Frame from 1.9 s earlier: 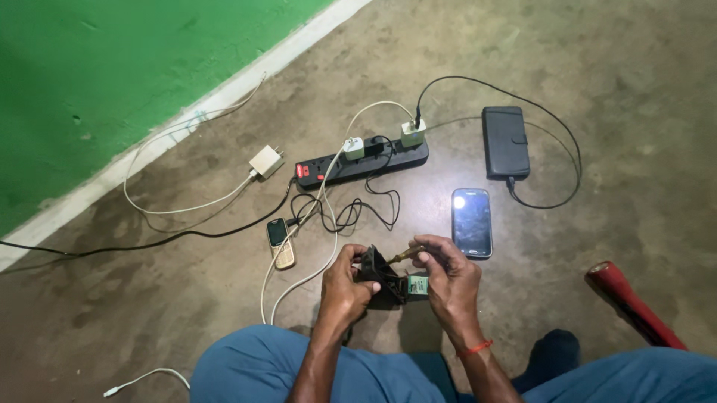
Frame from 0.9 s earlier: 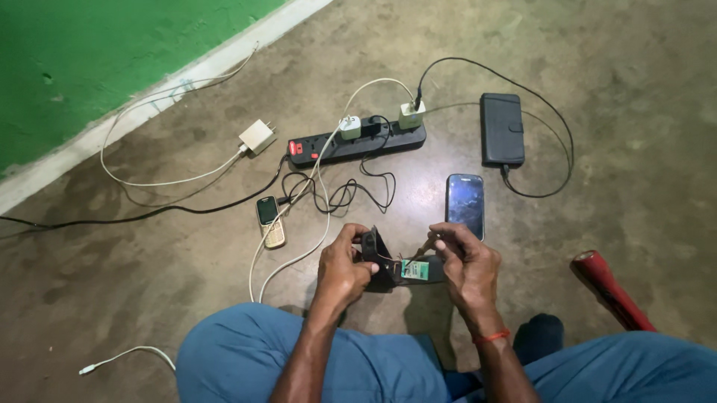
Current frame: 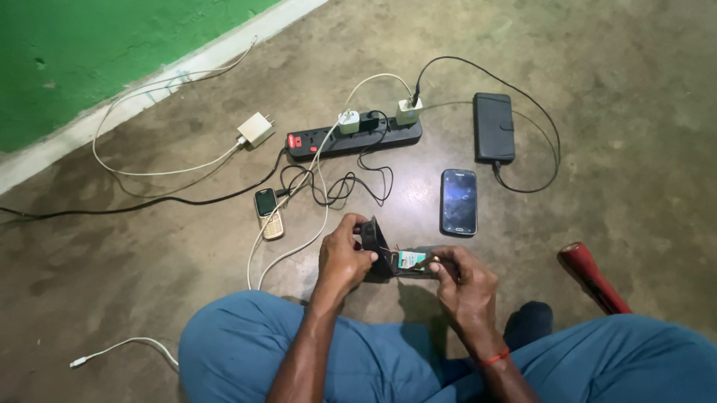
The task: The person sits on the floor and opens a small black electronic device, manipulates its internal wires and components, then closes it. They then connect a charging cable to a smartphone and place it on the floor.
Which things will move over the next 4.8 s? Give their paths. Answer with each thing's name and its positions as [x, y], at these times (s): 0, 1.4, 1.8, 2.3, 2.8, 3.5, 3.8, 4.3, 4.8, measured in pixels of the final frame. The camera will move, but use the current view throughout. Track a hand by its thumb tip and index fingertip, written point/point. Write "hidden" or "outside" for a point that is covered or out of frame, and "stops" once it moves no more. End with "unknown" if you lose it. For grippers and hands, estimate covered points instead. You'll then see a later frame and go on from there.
small amber screwdriver: [423, 263] [437, 242] [432, 242] [432, 242] [428, 250] stops
right hand: [438, 260]/[440, 249] [453, 245]/[453, 232] [449, 243]/[454, 233] [450, 242]/[451, 232] [444, 246]/[444, 236] [440, 248]/[439, 239] [441, 249]/[439, 238] [441, 248]/[438, 240] [442, 248]/[438, 234]

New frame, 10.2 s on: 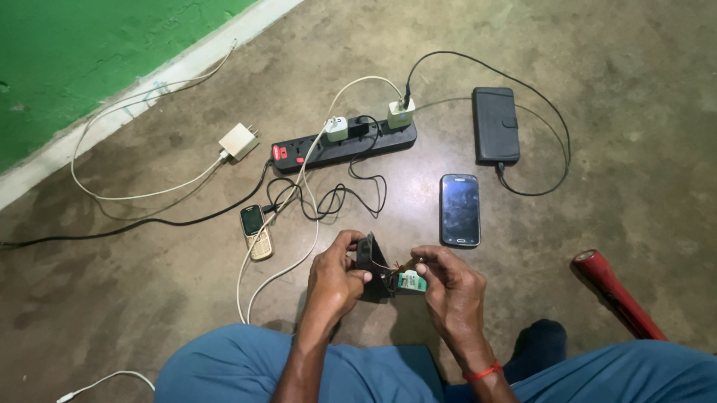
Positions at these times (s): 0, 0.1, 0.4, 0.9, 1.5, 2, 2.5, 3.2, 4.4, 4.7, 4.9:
small amber screwdriver: [407, 266] [407, 266] [412, 262] [410, 260] [406, 263] [401, 265] [400, 265] [401, 265] [409, 261] [443, 250] [447, 247]
left hand: [365, 276]/[363, 240] [366, 276]/[363, 240] [368, 274]/[363, 238] [374, 270]/[369, 233] [378, 268]/[371, 233] [376, 267]/[371, 232] [377, 267]/[372, 234] [376, 268]/[372, 234] [376, 271]/[371, 239] [377, 276]/[370, 241] [377, 280]/[370, 244]
right hand: [423, 265]/[418, 249] [423, 264]/[418, 249] [432, 261]/[425, 244] [429, 263]/[421, 245] [423, 267]/[412, 249] [425, 278]/[408, 253] [426, 281]/[405, 255] [424, 281]/[406, 254] [433, 273]/[418, 248] [456, 251]/[449, 234] [450, 251]/[442, 237]

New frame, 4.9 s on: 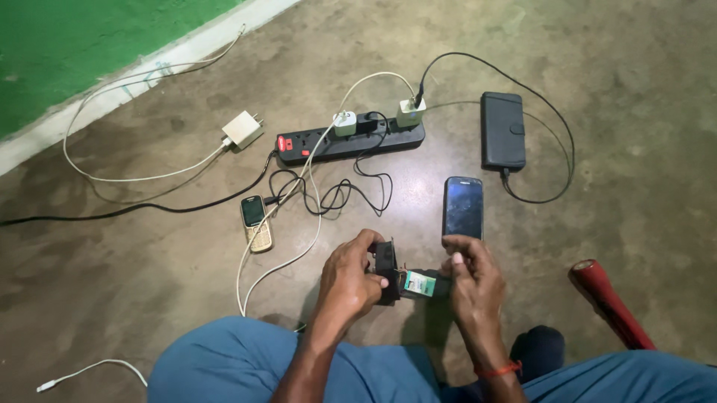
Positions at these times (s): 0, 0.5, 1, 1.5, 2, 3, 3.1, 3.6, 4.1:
right hand: [457, 255]/[449, 241] [417, 267]/[416, 265] [411, 261]/[403, 260] [408, 261]/[406, 264] [404, 257]/[410, 257] [407, 253]/[411, 257] [406, 255]/[411, 258] [409, 257]/[412, 261] [414, 258]/[415, 259]

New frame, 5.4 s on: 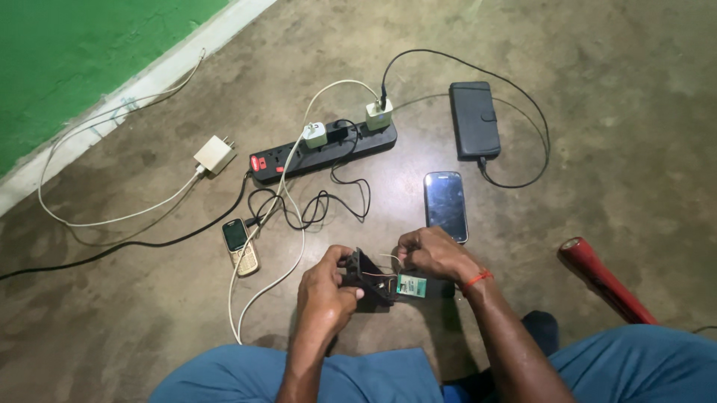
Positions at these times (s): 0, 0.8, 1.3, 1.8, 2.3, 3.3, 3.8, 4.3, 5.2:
right hand: [409, 258]/[405, 260] [406, 258]/[405, 261] [406, 257]/[404, 261] [403, 259]/[402, 262] [398, 261]/[396, 261] [400, 267]/[401, 265] [399, 275]/[400, 270] stops

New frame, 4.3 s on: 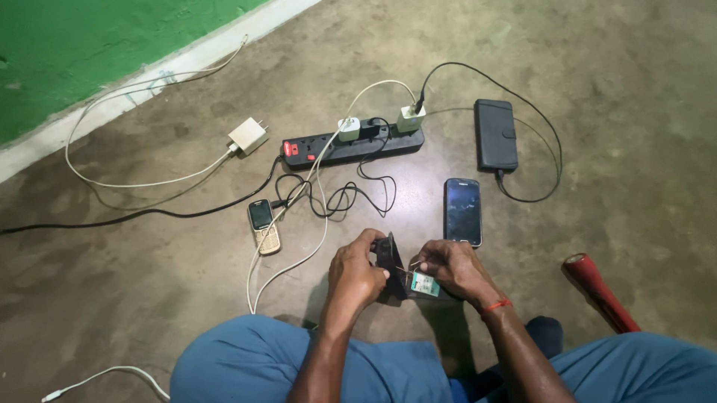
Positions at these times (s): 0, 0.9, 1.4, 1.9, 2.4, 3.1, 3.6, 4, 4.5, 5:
right hand: [423, 265]/[419, 261] [421, 267]/[417, 258] [420, 267]/[423, 263] [424, 265]/[420, 260] [429, 271]/[420, 265] [447, 276]/[445, 263] [448, 281]/[447, 273] [441, 273]/[441, 263] [429, 272]/[421, 258] [432, 264]/[431, 260]

